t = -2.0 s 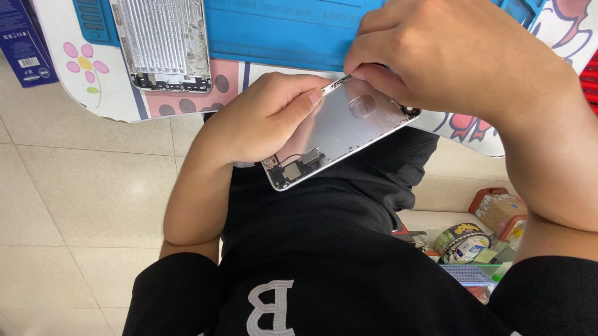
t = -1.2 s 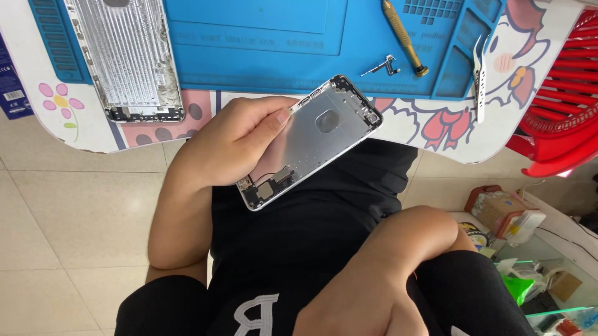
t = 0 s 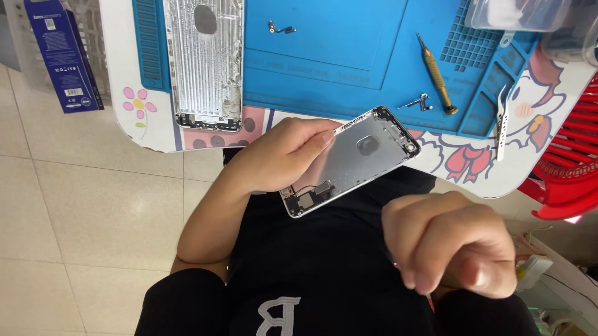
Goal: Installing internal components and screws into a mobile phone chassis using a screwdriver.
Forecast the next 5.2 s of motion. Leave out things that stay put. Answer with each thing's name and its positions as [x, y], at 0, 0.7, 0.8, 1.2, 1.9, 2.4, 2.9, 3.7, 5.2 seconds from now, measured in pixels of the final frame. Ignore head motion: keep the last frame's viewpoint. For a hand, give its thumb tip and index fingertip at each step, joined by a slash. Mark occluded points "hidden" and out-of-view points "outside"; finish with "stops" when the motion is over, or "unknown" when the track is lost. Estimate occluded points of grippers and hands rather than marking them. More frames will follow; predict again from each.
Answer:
silver phone chassis with speaker module: [349, 162] [339, 161] [338, 159] [328, 156] [333, 153] [336, 155] [337, 154] [335, 153] [339, 158]
small black flex cable with metal bracket: [419, 102] [419, 102] [419, 102] [417, 88] [401, 144] [363, 117] [357, 145] [357, 112] [355, 114]
left hand: [332, 135]/[337, 145] [322, 133]/[327, 144] [319, 132]/[336, 128] [317, 126]/[326, 140] [319, 126]/[335, 125] [320, 127]/[335, 126] [322, 124]/[339, 119] stops
right hand: [476, 282]/[429, 295] [440, 78]/[439, 75] [444, 66]/[446, 61] [423, 99]/[425, 81] [415, 140]/[425, 128] [374, 122]/[375, 119] [372, 148]/[375, 145] [368, 107]/[372, 107] [362, 109]/[354, 103]

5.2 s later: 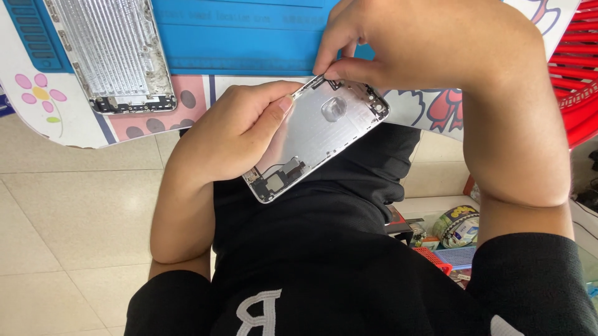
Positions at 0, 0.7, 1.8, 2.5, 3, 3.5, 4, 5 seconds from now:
silver phone chassis with speaker module: [314, 136] [317, 138] [334, 129] [344, 133] [352, 122] [353, 116] [351, 114] [346, 108]
small black flex cable with metal bracket: [324, 82] [331, 82] [345, 75] [348, 79] [351, 73] [353, 69] [350, 67] [346, 66]
left hand: [286, 103]/[309, 85] [292, 104]/[311, 88] [320, 87]/[328, 64] [333, 81]/[332, 77] [338, 69]/[334, 72] [339, 66]/[336, 67] [333, 67]/[335, 63] [326, 68]/[330, 58]
right hand: [333, 74]/[322, 68] [339, 73]/[332, 65] [377, 142]/[353, 44] [388, 145]/[352, 45] [399, 133]/[355, 30] [389, 136]/[355, 32] [386, 135]/[354, 29] [377, 130]/[354, 25]

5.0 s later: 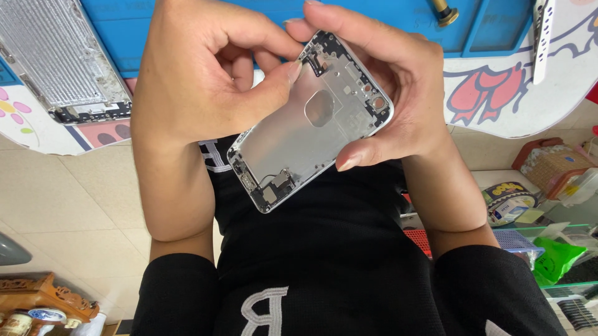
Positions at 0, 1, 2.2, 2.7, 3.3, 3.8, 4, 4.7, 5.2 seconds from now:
silver phone chassis with speaker module: [310, 122] [307, 115] [306, 113] [301, 113] [299, 112] [292, 111] [281, 123] [273, 123] [272, 122]
small black flex cable with metal bracket: [314, 63] [315, 56] [318, 51] [315, 54] [314, 53] [315, 44] [309, 55] [302, 58] [300, 58]
left hand: [288, 68]/[293, 55] [277, 68]/[287, 51] [273, 58]/[281, 35] [292, 46]/[258, 60] [292, 42]/[267, 47] [293, 32]/outside [284, 50]/outside [285, 48]/[244, 44] [281, 46]/[244, 59]
right hand: [335, 163]/[321, 6] [332, 160]/[325, 2] [335, 152]/[329, 2] [328, 161]/[322, 1] [326, 158]/outside [329, 157]/outside [320, 172]/[339, 34] [302, 169]/[319, 49] [297, 169]/[317, 49]

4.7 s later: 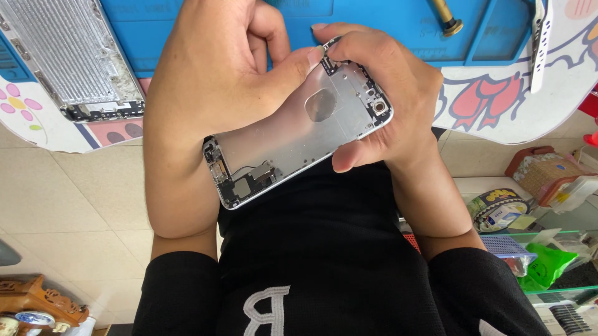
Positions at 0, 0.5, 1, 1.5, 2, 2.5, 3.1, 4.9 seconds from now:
silver phone chassis with speaker module: [298, 124] [297, 124] [297, 122] [295, 120] [297, 115] [297, 128] [288, 145] [287, 151]
small black flex cable with metal bracket: [329, 64] [326, 65] [327, 65] [325, 66] [331, 59] [330, 65] [322, 80] [321, 90]
gold precision screwdriver: [442, 10] [442, 10] [442, 10] [442, 10] [442, 10] [442, 10] outside hidden
left hand: [312, 56]/[274, 51] [309, 53]/[273, 64] [312, 52]/[313, 21] [307, 55]/[302, 29] [317, 46]/[311, 37] [315, 57]/[309, 59] [309, 76]/[299, 79] [309, 89]/[299, 88]
right hand: [327, 167]/[342, 57] [323, 167]/[340, 57] [327, 166]/[338, 57] [318, 164]/[359, 28] [321, 167]/[409, 3] [385, 183]/outside [446, 23]/[454, 15] outside

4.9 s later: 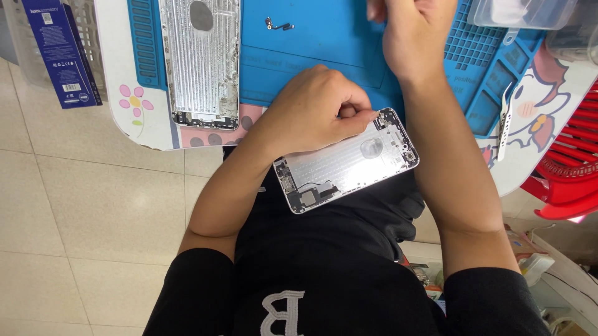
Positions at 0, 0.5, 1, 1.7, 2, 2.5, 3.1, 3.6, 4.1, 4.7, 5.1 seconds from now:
gold precision screwdriver: hidden hidden hidden hidden hidden hidden [415, 28] [401, 49] [405, 78] [431, 39] [465, 35]

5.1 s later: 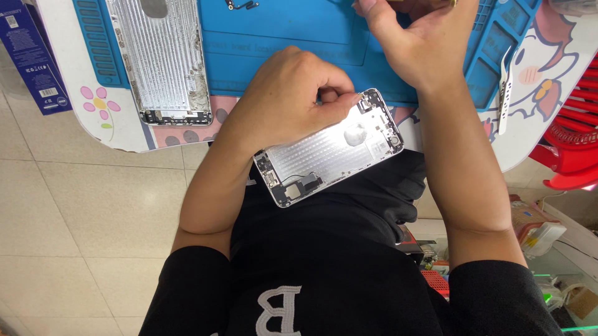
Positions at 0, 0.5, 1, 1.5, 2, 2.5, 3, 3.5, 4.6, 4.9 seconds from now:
gold precision screwdriver: [452, 3] [413, 13] [377, 23] [381, 54] [387, 52] [399, 65] [462, 24] [418, 9] hidden hidden

